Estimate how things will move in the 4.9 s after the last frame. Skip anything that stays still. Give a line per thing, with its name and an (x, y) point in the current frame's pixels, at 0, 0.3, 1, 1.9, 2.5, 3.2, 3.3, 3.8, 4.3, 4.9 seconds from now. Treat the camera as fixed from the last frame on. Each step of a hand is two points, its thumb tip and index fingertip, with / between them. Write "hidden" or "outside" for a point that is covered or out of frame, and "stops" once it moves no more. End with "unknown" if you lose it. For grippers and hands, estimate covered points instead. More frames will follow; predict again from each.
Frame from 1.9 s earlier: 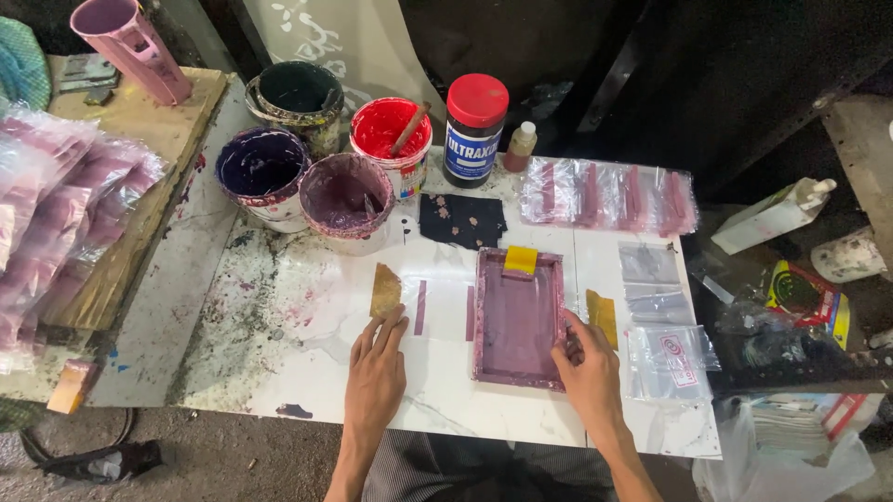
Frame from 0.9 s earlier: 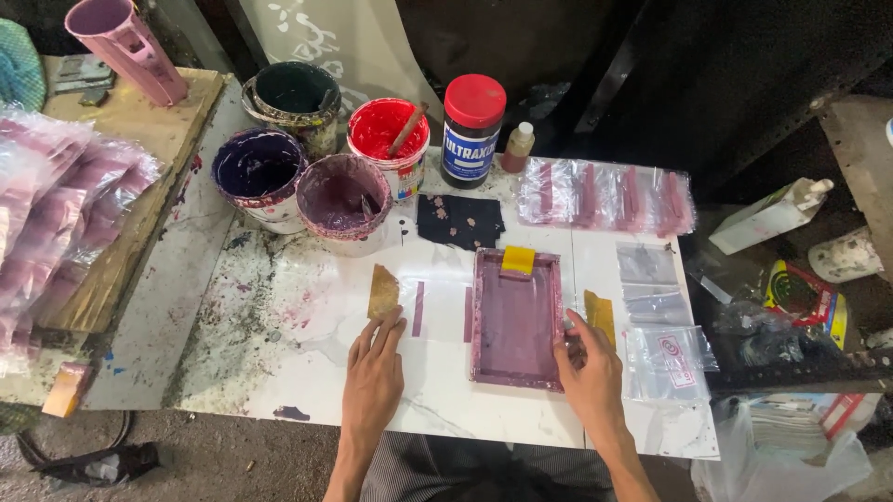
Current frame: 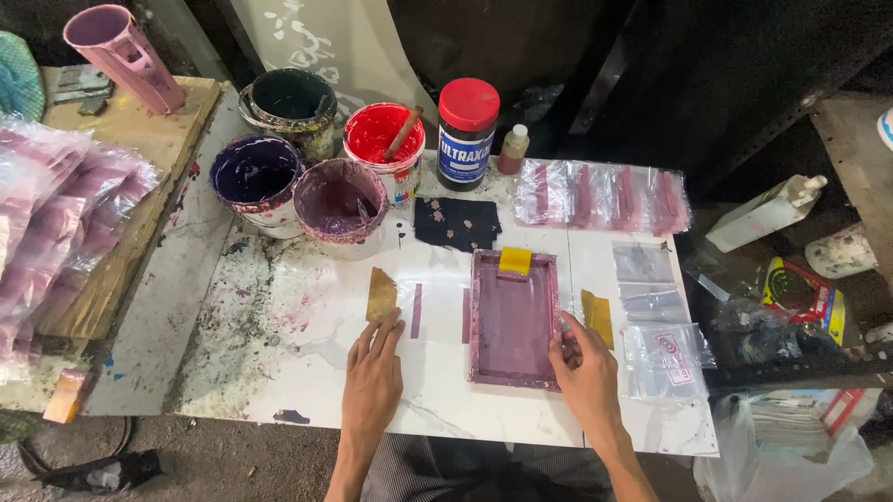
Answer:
small yellow squeegee: (515, 262) (515, 262) (515, 262) (513, 259) (518, 342) (511, 284) (512, 301) (515, 348) (512, 276) (515, 355)
left hand: (387, 358)/(403, 327) (387, 358)/(404, 327) (389, 359)/(398, 317) (493, 388)/(477, 337) stops
right hand: (554, 346)/(562, 313) (554, 345)/(561, 314) (556, 340)/(568, 313) (517, 263)/(511, 247) (534, 365)/(513, 340) (526, 297)/(512, 281) (531, 318)/(513, 299) (553, 361)/(515, 348) (532, 284)/(515, 271) (538, 366)/(520, 359)

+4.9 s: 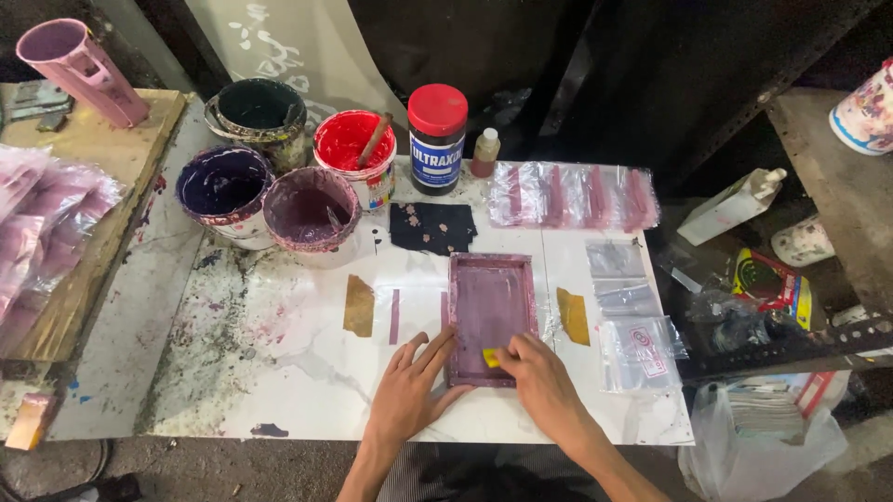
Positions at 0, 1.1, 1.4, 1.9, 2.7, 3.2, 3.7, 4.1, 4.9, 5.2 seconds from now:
small yellow squeegee: (495, 357) (493, 262) stops
left hand: (471, 389)/(454, 339) (475, 389)/(455, 337) (474, 388)/(455, 338) (417, 363)/(428, 335) (414, 361)/(425, 343) stops
right hand: (519, 366)/(501, 361) (497, 261)/(485, 253) (500, 262)/(486, 243) (547, 311)/(541, 283) (529, 351)/(537, 316) (530, 353)/(536, 316) (528, 349)/(533, 318) (528, 349)/(534, 316) (529, 348)/(536, 313) (541, 343)/(546, 309)

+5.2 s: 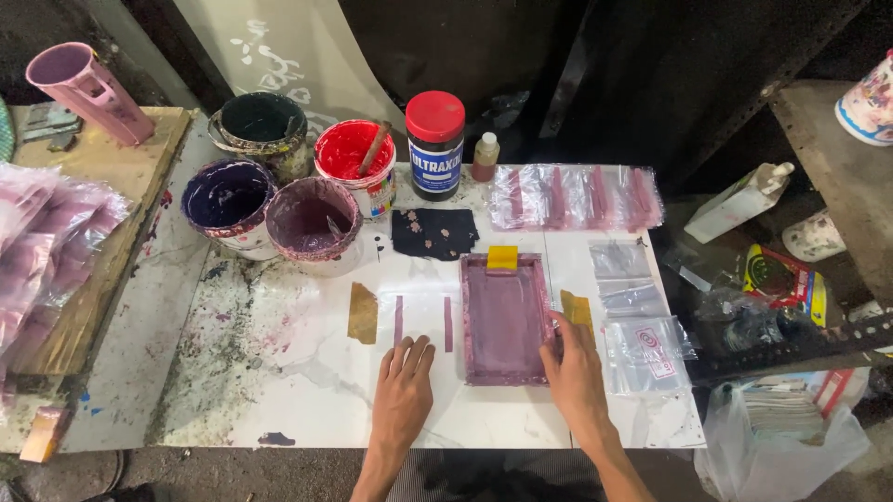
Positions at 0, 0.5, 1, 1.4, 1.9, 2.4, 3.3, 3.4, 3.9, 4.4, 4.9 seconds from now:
purple screen printing frame: (507, 319) (544, 321) (547, 324) stops
small yellow squeegee: (502, 258) (502, 258) (502, 258) (502, 258) (502, 258) (502, 258) (502, 258) (502, 258) (547, 263) stops
left hand: (415, 368)/(430, 349) (416, 367)/(430, 348) (415, 368)/(430, 349) (415, 369)/(430, 349) (414, 367)/(430, 349) (415, 368)/(430, 349) (524, 403)/(510, 352) (533, 400)/(515, 353) (532, 389)/(517, 356) stops
right hand: (546, 347)/(550, 313) (587, 350)/(591, 318) (587, 355)/(592, 321) (588, 353)/(592, 321) (588, 356)/(592, 321) (589, 354)/(592, 322) (569, 278)/(561, 245) (557, 271)/(549, 236) (561, 270)/(543, 252) stops

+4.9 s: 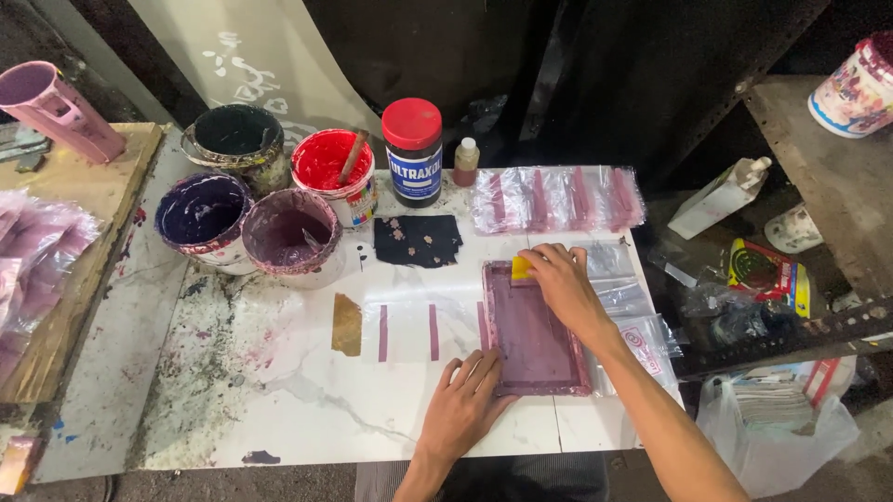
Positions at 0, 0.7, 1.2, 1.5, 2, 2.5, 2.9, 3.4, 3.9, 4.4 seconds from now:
small yellow squeegee: (525, 268) (540, 369) (526, 278) (532, 327) (535, 301) (518, 320) (538, 329) (535, 323) (529, 300) (536, 337)
right hand: (539, 273)/(521, 256) (573, 388)/(544, 365) (545, 285)/(531, 278) (556, 342)/(533, 326) (558, 319)/(531, 303) (544, 330)/(525, 319) (569, 343)/(534, 336) (549, 334)/(530, 323) (548, 313)/(529, 300) (563, 351)/(532, 338)

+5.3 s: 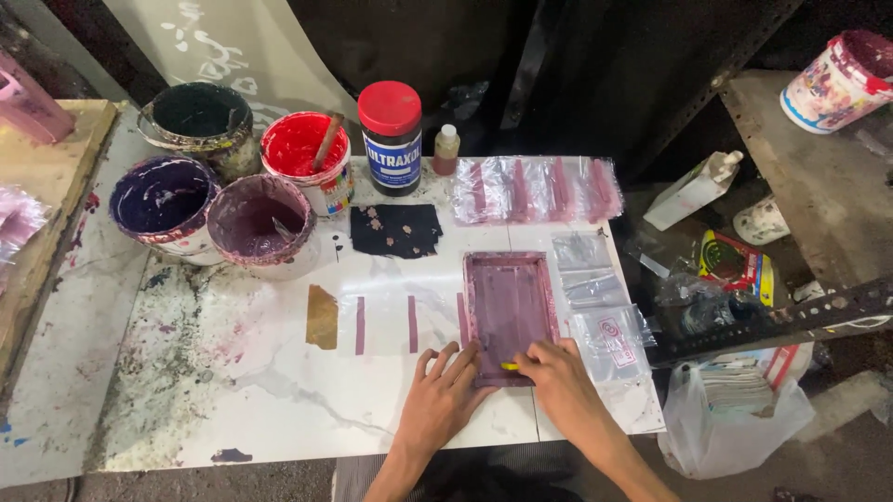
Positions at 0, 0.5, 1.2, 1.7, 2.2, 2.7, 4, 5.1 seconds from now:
small yellow squeegee: (513, 365) (514, 270) (505, 257) (277, 289) stops
left hand: (496, 388)/(478, 363) (498, 387)/(478, 364) (488, 383)/(477, 350) (445, 368)/(446, 347) (445, 368)/(446, 347) (443, 369)/(446, 348) (443, 368)/(446, 347) (488, 328)/(490, 306)
right hand: (536, 376)/(514, 359) (521, 271)/(511, 260) (523, 265)/(506, 244) (554, 351)/(560, 320) (552, 359)/(558, 326) (554, 358)/(559, 325) (557, 355)/(560, 325) (563, 353)/(567, 327)

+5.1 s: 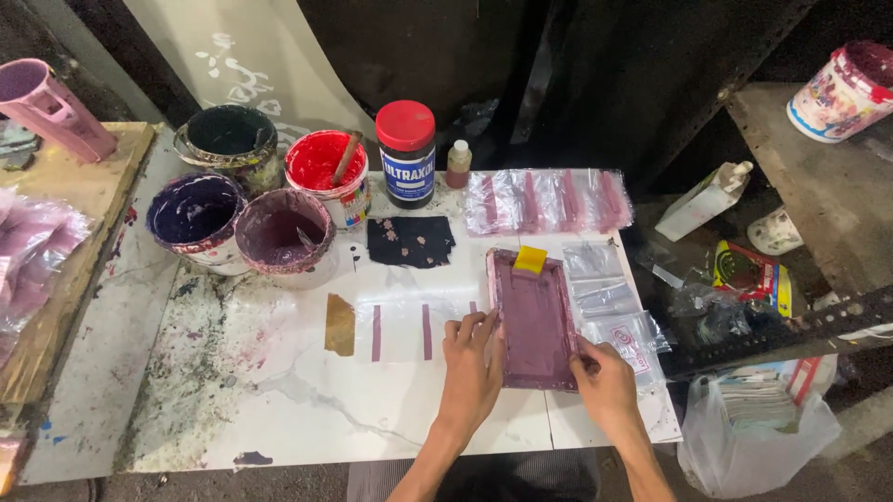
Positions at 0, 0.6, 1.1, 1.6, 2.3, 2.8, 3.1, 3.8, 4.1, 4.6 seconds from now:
purple screen printing frame: (533, 319) (377, 353) (299, 364) (293, 360) (285, 362) stops
clear plastic strip with purple stripes: (441, 319) (441, 319) (441, 319) (441, 319) (441, 319) (452, 327) (453, 329) (480, 331) (480, 332) (521, 257)
left hand: (498, 334)/(500, 313) (313, 362)/(323, 357) (225, 368)/(256, 385) (225, 352)/(239, 365) (337, 340)/(325, 318) (373, 338)/(369, 299) (395, 320)/(424, 269) (390, 320)/(399, 288) (391, 329)/(393, 292) (425, 254)/(423, 224)
right hand: (573, 360)/(577, 335) (428, 387)/(422, 362) (339, 399)/(342, 375) (326, 399)/(331, 373) (537, 308)/(536, 294) (538, 308)/(534, 307) (539, 311)/(538, 297) (576, 305)/(586, 299) (566, 319)/(583, 309) (610, 252)/(624, 246)

